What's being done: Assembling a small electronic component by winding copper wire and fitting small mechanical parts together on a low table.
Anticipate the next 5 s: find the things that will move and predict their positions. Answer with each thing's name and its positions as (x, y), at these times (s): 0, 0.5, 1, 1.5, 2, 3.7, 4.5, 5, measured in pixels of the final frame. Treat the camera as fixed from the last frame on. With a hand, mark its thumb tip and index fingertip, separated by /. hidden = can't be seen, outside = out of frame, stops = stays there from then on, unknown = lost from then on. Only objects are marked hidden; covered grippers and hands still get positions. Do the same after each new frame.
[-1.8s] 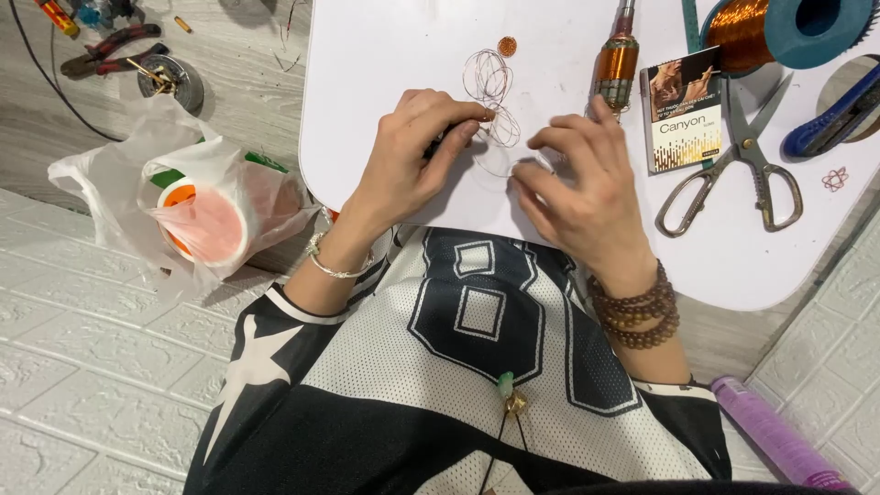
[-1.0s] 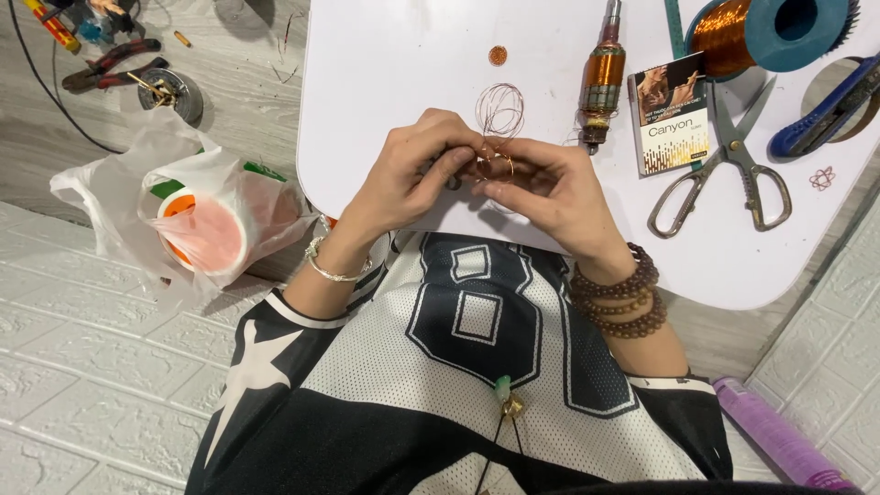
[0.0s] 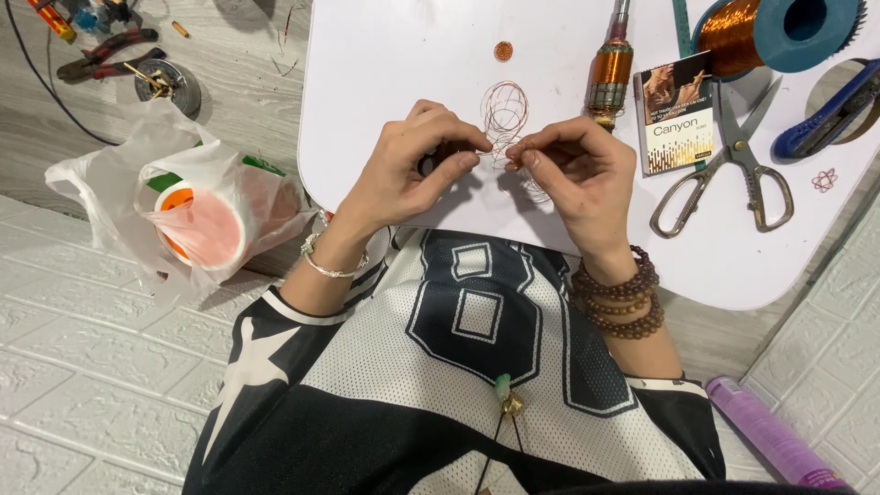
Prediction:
loose tangle of thin copper wire: (505, 127) (501, 128) (497, 123) (491, 113) (497, 107) (469, 99) (528, 139) (536, 137)
left hand: (477, 153)/(491, 143) (489, 157)/(490, 147) (488, 170)/(483, 146) (483, 156)/(480, 133) (483, 163)/(477, 149) (439, 115)/(436, 103) (508, 132)/(512, 115) (502, 161)/(510, 103)
right hand: (523, 154)/(531, 146) (505, 164)/(513, 150) (491, 173)/(501, 149) (499, 169)/(502, 149) (533, 147)/(542, 125) (615, 286)/(604, 251) (555, 156)/(546, 138) (562, 166)/(569, 157)

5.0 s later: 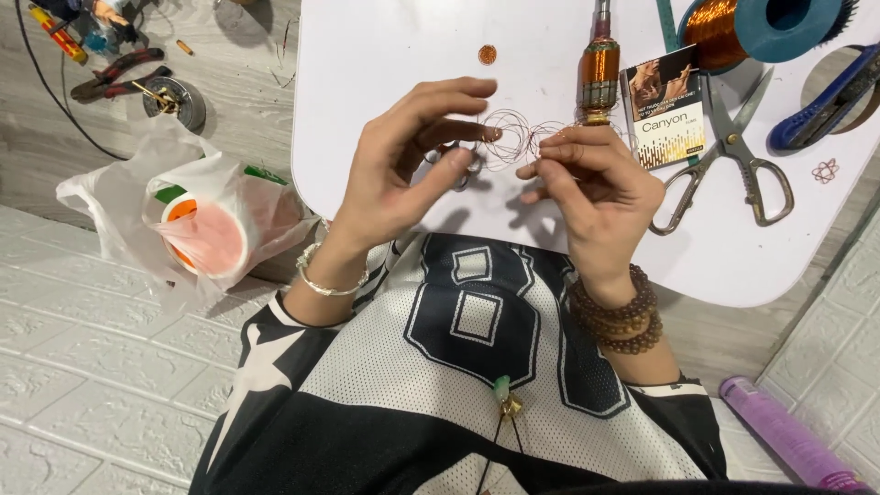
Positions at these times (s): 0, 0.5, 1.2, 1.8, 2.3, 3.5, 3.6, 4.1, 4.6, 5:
loose tangle of thin copper wire: (514, 138) (520, 137) (536, 160) (538, 157) (523, 146) (526, 171) (527, 173) (530, 178) stops
left hand: (481, 162)/(485, 106) (511, 166)/(522, 151) (504, 170)/(510, 141) (498, 164)/(507, 140) (488, 151)/(497, 132) (498, 170)/(492, 137) (499, 168)/(493, 139) (500, 165)/(500, 147) (501, 172)/(498, 155) (502, 173)/(497, 156)
right hand: (544, 165)/(549, 156) (521, 170)/(523, 149) (560, 162)/(553, 154) (554, 170)/(566, 140) (574, 174)/(576, 160) (539, 186)/(546, 153) (541, 185)/(544, 160) (553, 187)/(560, 167) (528, 196)/(543, 163) (568, 183)/(557, 164)

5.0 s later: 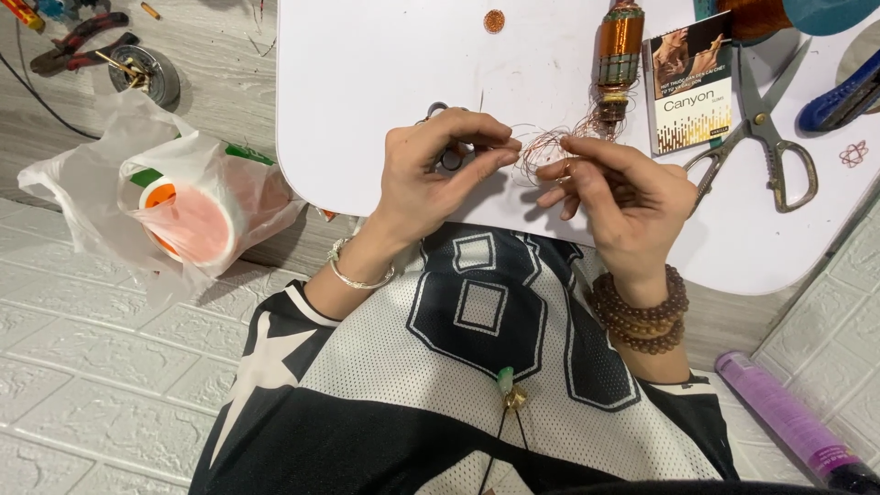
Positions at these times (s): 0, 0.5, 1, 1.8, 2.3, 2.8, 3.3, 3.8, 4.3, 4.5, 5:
loose tangle of thin copper wire: (545, 155) (547, 154) (546, 155) (548, 148) (545, 157) (535, 155) (526, 142) (522, 156) (528, 151) (516, 151) (471, 106)
left hand: (510, 151)/(505, 132) (511, 152)/(506, 132) (512, 154)/(510, 135) (512, 154)/(513, 137) (515, 155)/(517, 146) (520, 194)/(525, 134) (512, 172)/(509, 135) (530, 203)/(525, 132) (510, 192)/(516, 126) (510, 191)/(520, 123) (463, 125)/(460, 73)
right hand: (582, 162)/(570, 141) (560, 167)/(570, 125) (565, 156)/(564, 148) (575, 156)/(573, 147) (564, 160)/(562, 154) (538, 169)/(534, 164) (538, 180)/(551, 154) (525, 170)/(538, 129) (548, 189)/(580, 115) (516, 199)/(536, 110) (536, 166)/(557, 112)

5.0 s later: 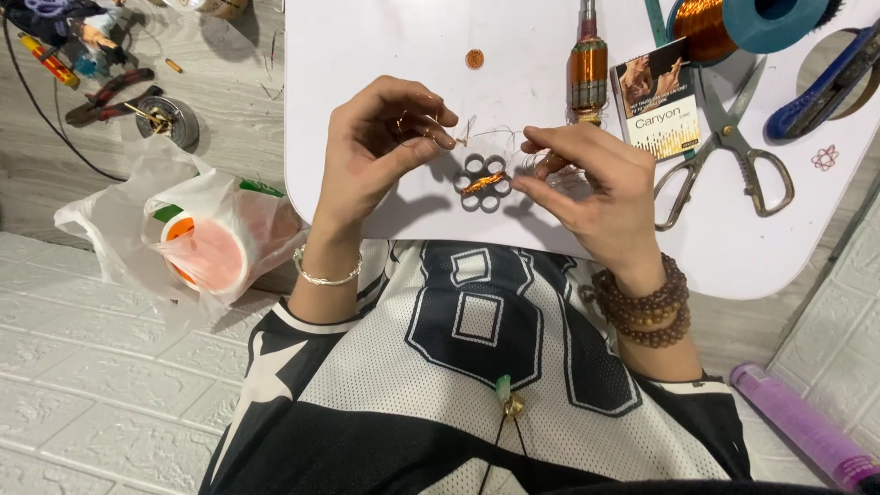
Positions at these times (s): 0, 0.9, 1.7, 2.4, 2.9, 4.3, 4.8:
loose tangle of thin copper wire: (447, 132) (425, 117) (439, 107) (495, 106) (523, 127) (526, 115) (528, 100)
grey six-ring core with copper winding: (483, 183) (483, 183) (483, 183) (483, 183) (456, 198) (426, 190) (425, 186)
left hand: (440, 150)/(434, 104) (321, 80)/(340, 55) (360, 110)/(367, 56) (518, 216)/(506, 145) (494, 213)/(489, 161) (493, 189)/(493, 186) (494, 182)/(495, 179)
right hand: (512, 183)/(526, 133) (518, 186)/(531, 146) (524, 184)/(532, 138) (528, 177)/(542, 120) (538, 174)/(550, 119) (532, 189)/(542, 137) (526, 185)/(525, 152)

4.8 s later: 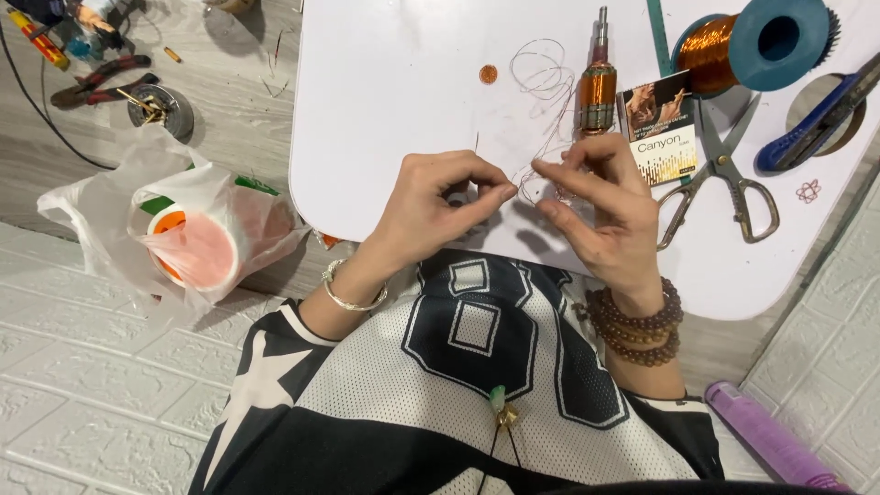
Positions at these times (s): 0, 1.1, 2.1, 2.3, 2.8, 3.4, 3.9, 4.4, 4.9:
loose tangle of thin copper wire: (545, 117) (525, 163) (539, 172) (538, 169) (539, 183) (543, 193) (560, 201) (569, 212) (586, 215)
grey six-ring core with copper winding: (462, 197) (462, 204) (458, 204) (460, 202) (461, 193) (458, 200) (460, 212) (461, 220) (468, 219)
left hand: (505, 194)/(507, 191) (495, 201)/(496, 201) (495, 207)/(504, 201) (497, 200)/(505, 193) (502, 196)/(514, 190) (505, 204)/(513, 201) (510, 211)/(519, 205) (500, 209)/(517, 203) (509, 216)/(522, 193)
right hand: (537, 199)/(538, 167) (534, 198)/(529, 199) (551, 188)/(543, 187) (548, 190)/(541, 190) (545, 196)/(537, 197) (547, 209)/(550, 215) (548, 197)/(540, 196) (541, 215)/(535, 208) (523, 223)/(529, 212)

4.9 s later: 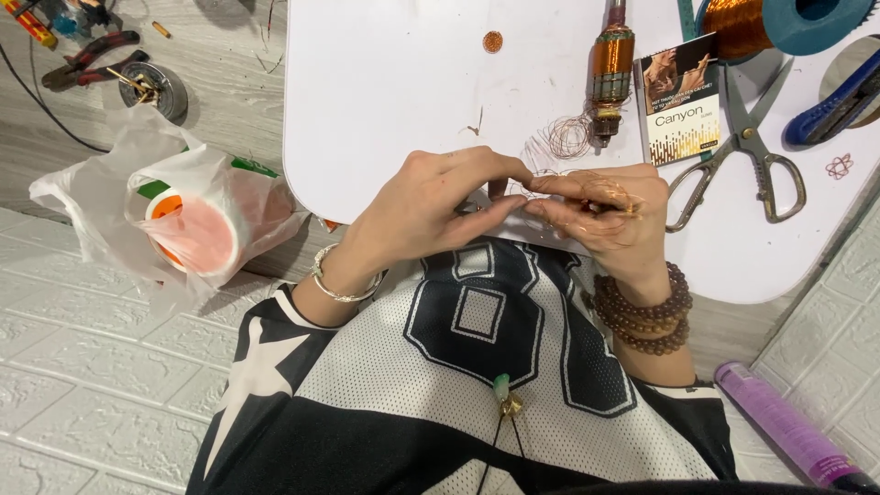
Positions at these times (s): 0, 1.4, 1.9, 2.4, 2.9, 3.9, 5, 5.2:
loose tangle of thin copper wire: (598, 197) (579, 174) (415, 75) (415, 109) (506, 104) (544, 79) (569, 88) (571, 94)
grey six-ring core with copper winding: (472, 203) (465, 200) (471, 198) (467, 198) (500, 221) (487, 164) (519, 150) (509, 158)
left hand: (515, 198)/(530, 173) (483, 146)/(493, 170) (452, 105)/(488, 164) (426, 109)/(477, 163) (525, 175)/(519, 192) (493, 170)/(503, 144) (525, 153)/(525, 99) (521, 165)/(527, 107)
right hand: (530, 205)/(537, 193) (570, 175)/(576, 167) (512, 212)/(516, 183) (478, 231)/(468, 231) (499, 191)/(509, 194) (528, 169)/(524, 173) (519, 172)/(515, 182) (517, 172)/(516, 181)

